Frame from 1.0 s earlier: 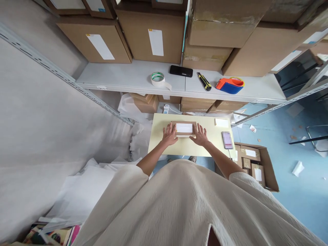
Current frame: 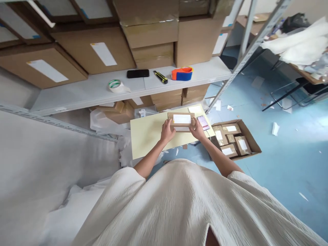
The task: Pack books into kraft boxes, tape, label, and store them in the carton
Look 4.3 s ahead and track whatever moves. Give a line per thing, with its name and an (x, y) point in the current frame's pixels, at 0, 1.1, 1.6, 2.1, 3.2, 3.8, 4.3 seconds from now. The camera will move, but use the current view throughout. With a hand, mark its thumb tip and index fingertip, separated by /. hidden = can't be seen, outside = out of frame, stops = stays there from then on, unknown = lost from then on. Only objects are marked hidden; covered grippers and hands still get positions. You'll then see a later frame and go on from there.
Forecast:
small labeled kraft box: (181, 122) (242, 141) (238, 137) (236, 131) (224, 128) (223, 125) (221, 126)
left hand: (174, 128)/(171, 117) (230, 139)/(232, 134) (229, 135)/(230, 132) (231, 126)/(231, 123) (219, 128)/(214, 126) (219, 130)/(218, 127) (218, 132)/(215, 129)
right hand: (190, 127)/(194, 115) (244, 152)/(254, 147) (241, 147)/(247, 144) (241, 136)/(241, 137) unknown

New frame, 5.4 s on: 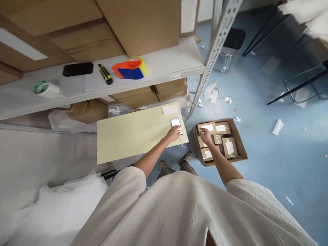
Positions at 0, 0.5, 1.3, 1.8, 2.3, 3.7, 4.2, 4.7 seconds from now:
small pink book: hidden outside outside outside outside outside outside (93, 188)
left hand: (179, 132)/(183, 127) (138, 149)/(141, 141) (111, 188)/(109, 181) (101, 220)/(98, 214) outside unknown
right hand: (200, 132)/(198, 129) (162, 138)/(161, 136) (118, 160)/(119, 159) (100, 190)/(101, 189) (77, 239)/(79, 237) outside outside/(54, 232) (86, 178)/(96, 173)

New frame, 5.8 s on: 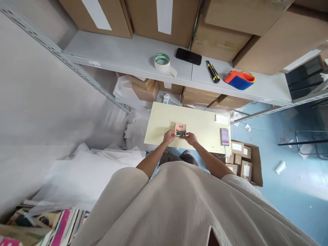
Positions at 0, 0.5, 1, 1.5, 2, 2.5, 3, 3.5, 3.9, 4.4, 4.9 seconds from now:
small pink book: (180, 130) (179, 128) (179, 129) (179, 127) (174, 127) (174, 127) (177, 126) (171, 125) (171, 126) (164, 117) (159, 110)
left hand: (174, 136)/(176, 132) (173, 135)/(176, 130) (176, 136)/(178, 131) (176, 126)/(176, 124) (171, 131)/(172, 127) (173, 134)/(173, 128) (177, 131)/(177, 128) (168, 131)/(167, 126) (166, 138)/(169, 131) (162, 135)/(163, 123) (161, 131)/(158, 117)

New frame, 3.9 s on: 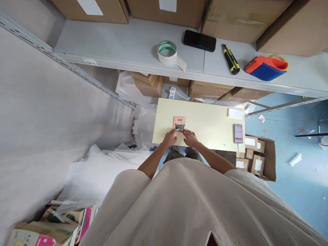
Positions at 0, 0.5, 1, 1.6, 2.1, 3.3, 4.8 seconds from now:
small pink book: (179, 124) (172, 114) (165, 106) stops
orange and blue tape dispenser: (266, 68) (266, 68) (266, 68) (266, 68) (266, 68) (262, 74) (224, 126)
left hand: (175, 136)/(178, 129) (170, 133)/(170, 121) (168, 129)/(165, 114) (169, 129)/(165, 114) (166, 130)/(162, 117) (190, 130)/(190, 120) (193, 133)/(191, 123)
right hand: (184, 139)/(181, 132) (178, 132)/(174, 122) (170, 126)/(167, 115) (173, 127)/(168, 116) (185, 135)/(182, 127) (261, 84)/(263, 75) (224, 130)/(224, 127)

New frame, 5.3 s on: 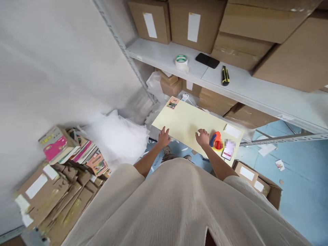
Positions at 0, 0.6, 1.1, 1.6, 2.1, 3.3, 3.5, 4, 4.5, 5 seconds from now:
thin white foam sheet: hidden hidden (122, 143) (122, 143) (124, 143) (178, 126) (181, 125) (182, 127) (180, 126) (179, 124)
left hand: (170, 137)/(169, 129) (146, 149)/(143, 140) (121, 153)/(120, 144) (119, 150)/(119, 142) (123, 149)/(124, 139) (172, 135)/(173, 130) (173, 134)/(175, 130) (173, 132)/(175, 129) (168, 115)/(169, 114) (167, 106)/(166, 105)
right hand: (197, 133)/(197, 132) (169, 137)/(168, 137) (140, 147)/(140, 146) (134, 146)/(133, 145) (126, 138)/(129, 135) (191, 131)/(189, 128) (194, 132)/(193, 129) (193, 134)/(192, 131) (188, 135)/(188, 133) (187, 134)/(187, 133)

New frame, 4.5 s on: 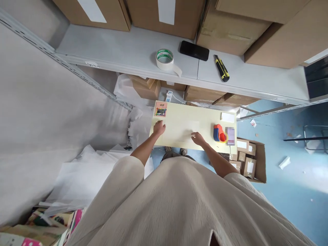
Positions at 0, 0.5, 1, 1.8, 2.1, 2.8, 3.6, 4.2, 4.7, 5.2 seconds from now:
small pink book: (161, 109) (160, 109) (162, 108) (186, 127) (185, 130) (185, 130) (184, 130) (184, 129) (185, 130) (178, 129)
thin white foam sheet: (181, 131) (180, 130) (180, 130) (180, 130) (180, 130) (182, 127) (180, 129) (181, 128) (180, 128) (175, 127)
left hand: (164, 125)/(164, 122) (157, 115)/(154, 114) (158, 114)/(156, 113) (181, 133)/(180, 132) (180, 139)/(181, 131) (181, 139)/(183, 130) (179, 138)/(180, 129) (180, 137)/(184, 131) (184, 136)/(184, 133) (177, 130)/(177, 131)
right hand: (192, 137)/(190, 135) (192, 137)/(191, 135) (192, 136)/(190, 134) (188, 133)/(189, 134) (190, 136)/(189, 136) (196, 137)/(197, 135) (187, 136)/(185, 132) (184, 137)/(182, 132) (188, 131)/(188, 132) (182, 125)/(179, 130)

